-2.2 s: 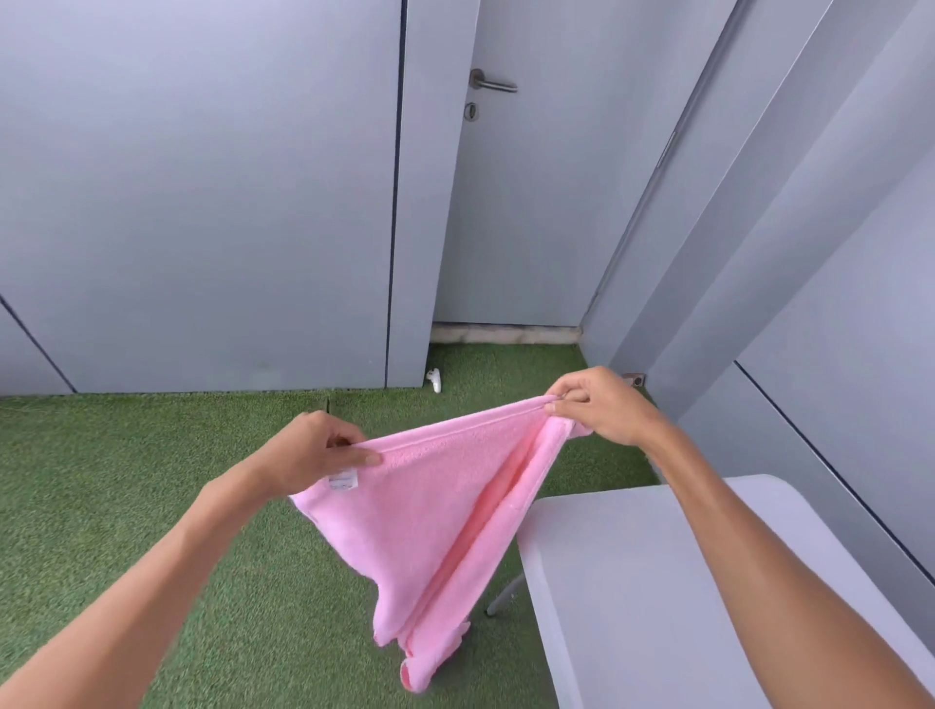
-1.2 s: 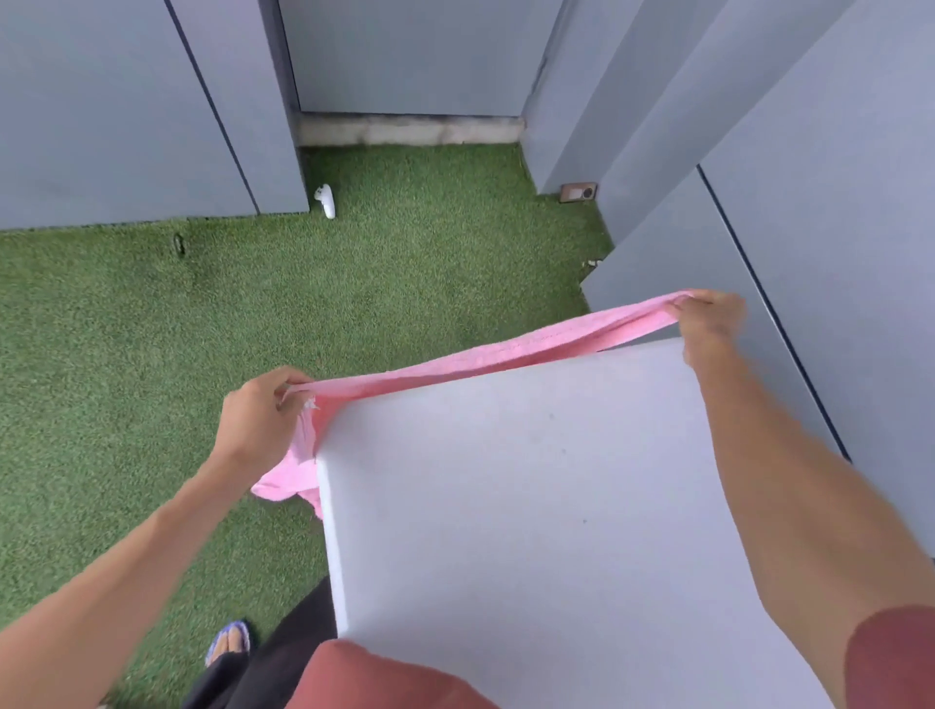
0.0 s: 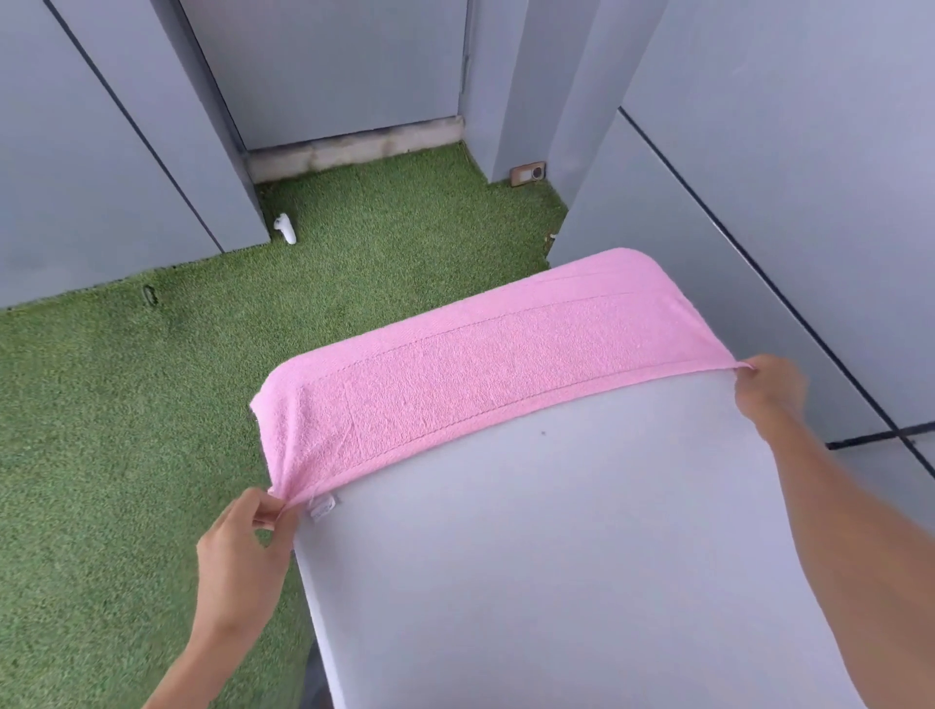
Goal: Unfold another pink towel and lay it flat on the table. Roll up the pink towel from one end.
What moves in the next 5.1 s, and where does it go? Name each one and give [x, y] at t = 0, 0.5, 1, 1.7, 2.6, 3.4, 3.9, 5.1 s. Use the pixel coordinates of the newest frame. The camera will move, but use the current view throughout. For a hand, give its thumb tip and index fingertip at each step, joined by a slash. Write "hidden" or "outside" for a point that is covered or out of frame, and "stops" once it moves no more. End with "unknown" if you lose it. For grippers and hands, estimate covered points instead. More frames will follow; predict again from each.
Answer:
pink towel: [482, 351] [537, 480] outside outside outside outside outside outside
left hand: [298, 514]/[289, 526] outside outside outside outside outside outside outside
right hand: [750, 374]/[745, 380] [890, 566]/[872, 549] outside outside outside outside outside outside

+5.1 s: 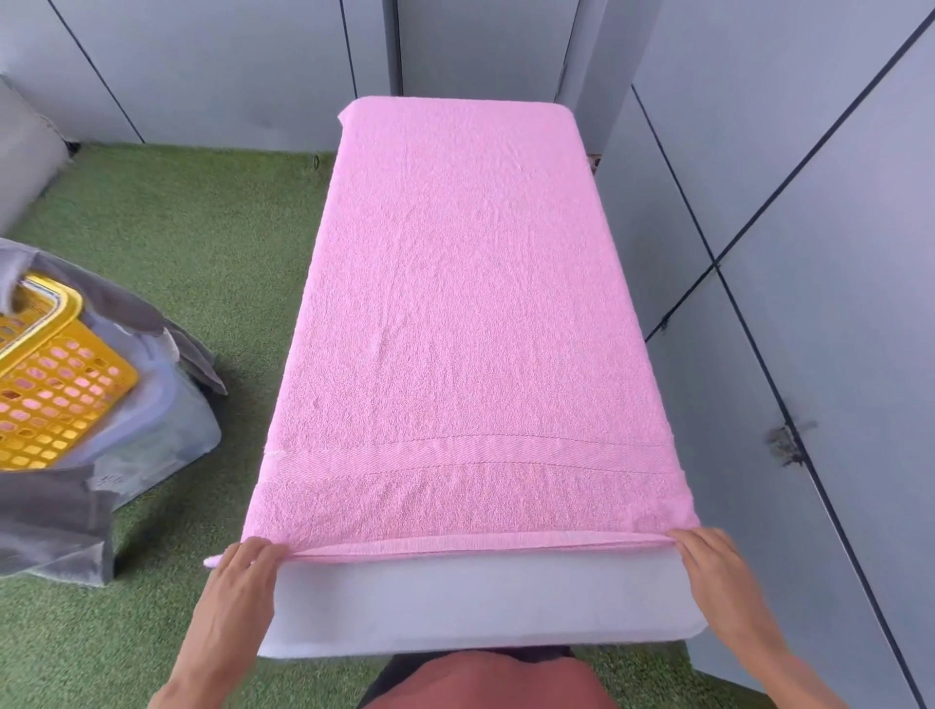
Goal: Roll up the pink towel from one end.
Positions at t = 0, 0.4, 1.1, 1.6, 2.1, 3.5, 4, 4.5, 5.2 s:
pink towel: [465, 285] [467, 291] [464, 292] [465, 291] [462, 293] [464, 295] [465, 303] stops
left hand: [266, 584]/[282, 566] [284, 562]/[276, 557] [266, 593]/[284, 554] [244, 583]/[273, 547] [259, 541]/[260, 530] [244, 588]/[269, 539] [259, 577]/[271, 551] [264, 545]/[266, 534] [261, 538]/[280, 524]
right hand: [688, 552]/[679, 546] [682, 555]/[683, 550] [683, 561]/[670, 548] [689, 548]/[676, 534] [688, 533]/[697, 523] [689, 562]/[681, 529] [708, 564]/[692, 549] [694, 536]/[682, 523] [693, 536]/[689, 547]

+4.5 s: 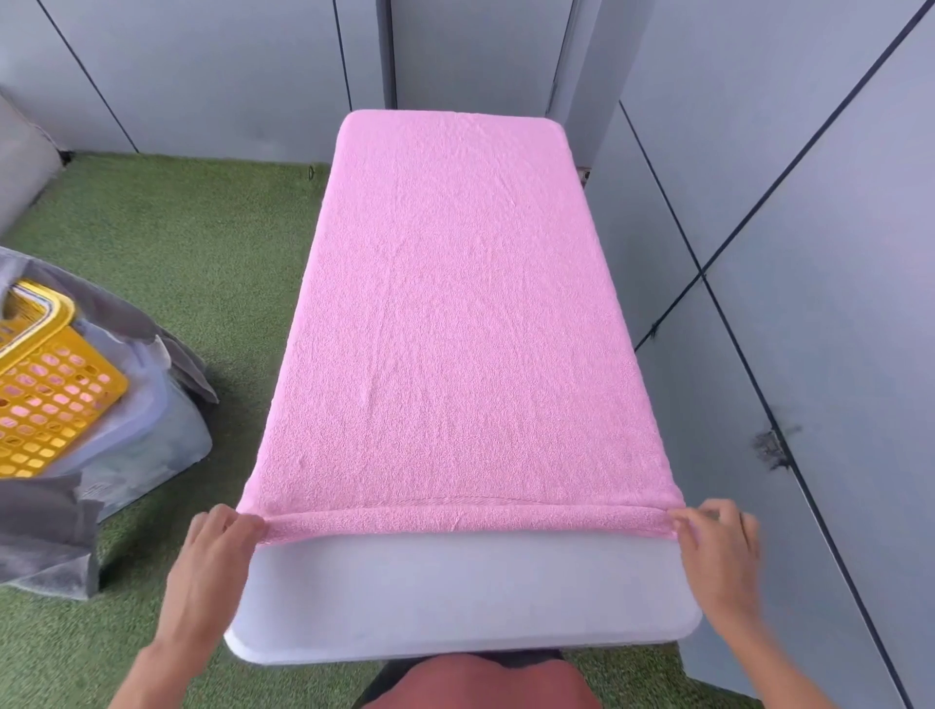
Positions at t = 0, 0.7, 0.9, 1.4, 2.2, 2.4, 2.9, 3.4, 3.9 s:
left hand: [256, 550]/[259, 539] [254, 543]/[273, 529] [253, 520]/[260, 514] [263, 525]/[283, 493] [253, 572]/[274, 512] [257, 526]/[285, 499] [261, 520]/[275, 512] [269, 517]/[287, 506] [259, 520]/[279, 500]
right hand: [683, 538]/[671, 524] [682, 537]/[678, 548] [673, 520]/[667, 515] [682, 537]/[658, 508] [654, 554]/[654, 512] [667, 525]/[649, 499] [663, 527]/[654, 517] [674, 533]/[645, 508] [656, 525]/[652, 504]

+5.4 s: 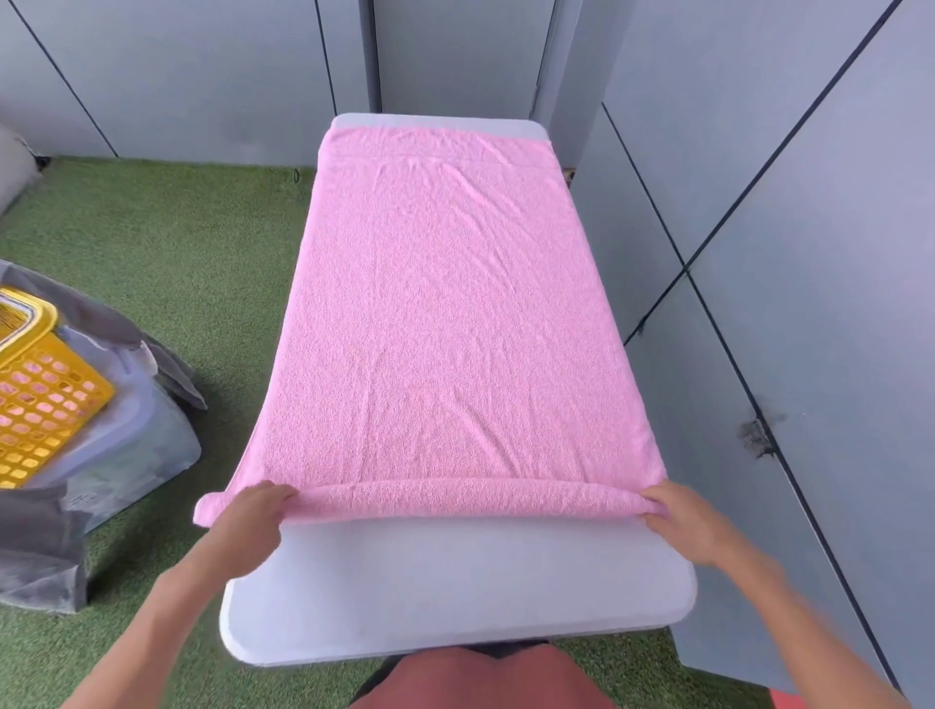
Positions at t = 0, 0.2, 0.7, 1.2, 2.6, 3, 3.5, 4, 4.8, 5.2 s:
pink towel: [441, 332] [441, 329] [440, 324] [442, 329] [444, 331] [448, 353] [447, 350] [448, 355] [448, 355] [449, 372]
left hand: [270, 509]/[294, 492] [277, 484]/[296, 467] [290, 511]/[295, 473] [268, 468]/[274, 455] [275, 501]/[294, 466] [290, 520]/[314, 499] [284, 501]/[293, 485] [284, 482]/[303, 467] [283, 500]/[306, 467] [289, 464]/[302, 441]
right hand: [643, 518]/[645, 516] [642, 494]/[636, 477] [631, 491]/[618, 465] [638, 477]/[625, 458] [630, 479]/[612, 449] [669, 498]/[646, 491] [647, 483]/[621, 452] [637, 481]/[611, 461] [625, 480]/[609, 453] [629, 471]/[609, 451]

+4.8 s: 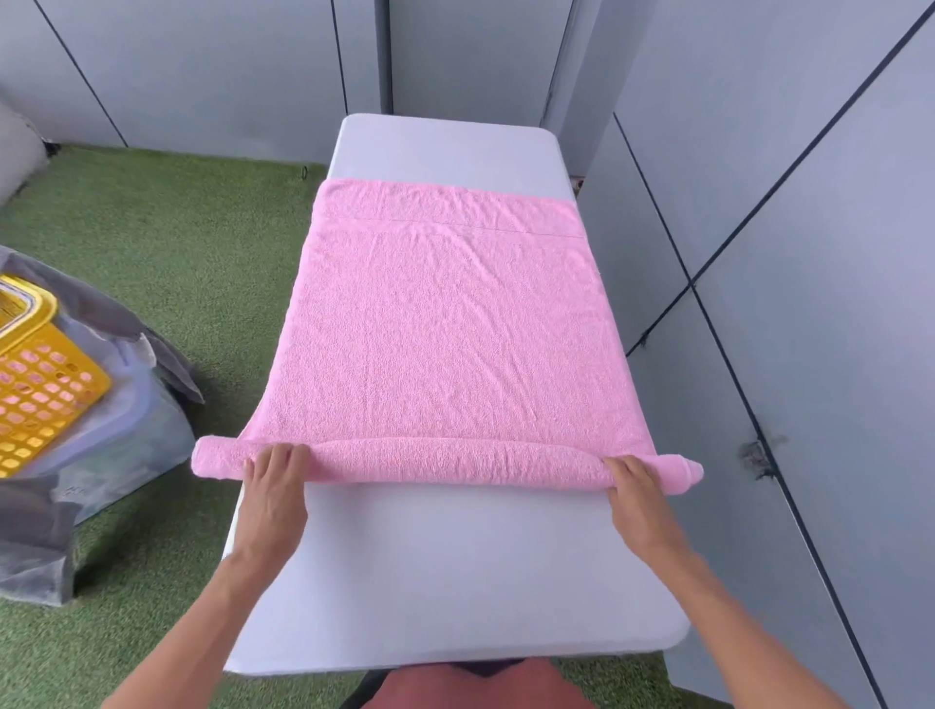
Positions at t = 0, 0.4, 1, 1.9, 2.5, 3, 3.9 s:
pink towel: [449, 364] [448, 381] [445, 387] [446, 401] [444, 391] [450, 418] [444, 419]
left hand: [275, 505]/[299, 472] [282, 469]/[297, 445] [294, 482]/[302, 481] [301, 476]/[307, 470] [308, 509]/[317, 457] [299, 488]/[315, 454] [292, 481]/[307, 453]
right hand: [623, 498]/[607, 470] [627, 490]/[607, 468] [625, 499]/[599, 475] [624, 490]/[592, 463] [588, 504]/[593, 455] [613, 506]/[607, 472] [607, 481]/[593, 443]

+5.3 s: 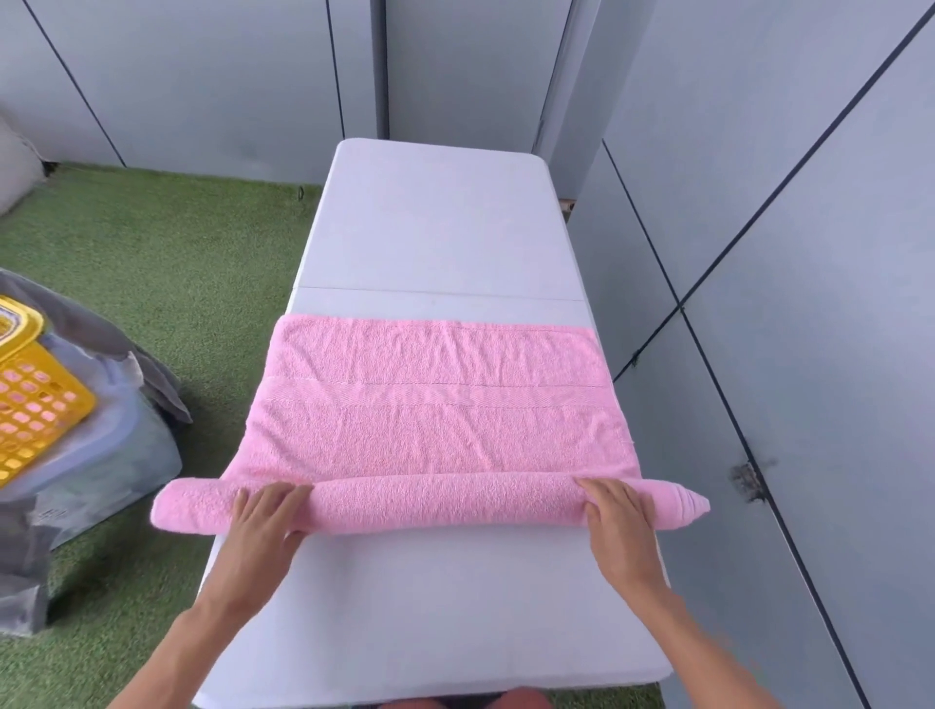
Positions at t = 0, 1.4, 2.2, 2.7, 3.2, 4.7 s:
pink towel: [434, 450] [434, 455] [436, 463] [441, 486] [439, 469] [442, 407]
left hand: [304, 545]/[306, 499] [302, 517]/[297, 476] [309, 523]/[305, 472] [291, 504]/[312, 468] [298, 501]/[311, 458] [357, 503]/[324, 496]
right hand: [594, 512]/[577, 482] [592, 521]/[588, 485] [584, 495]/[583, 463] [581, 517]/[572, 485] [575, 501]/[575, 467] [546, 489]/[558, 502]

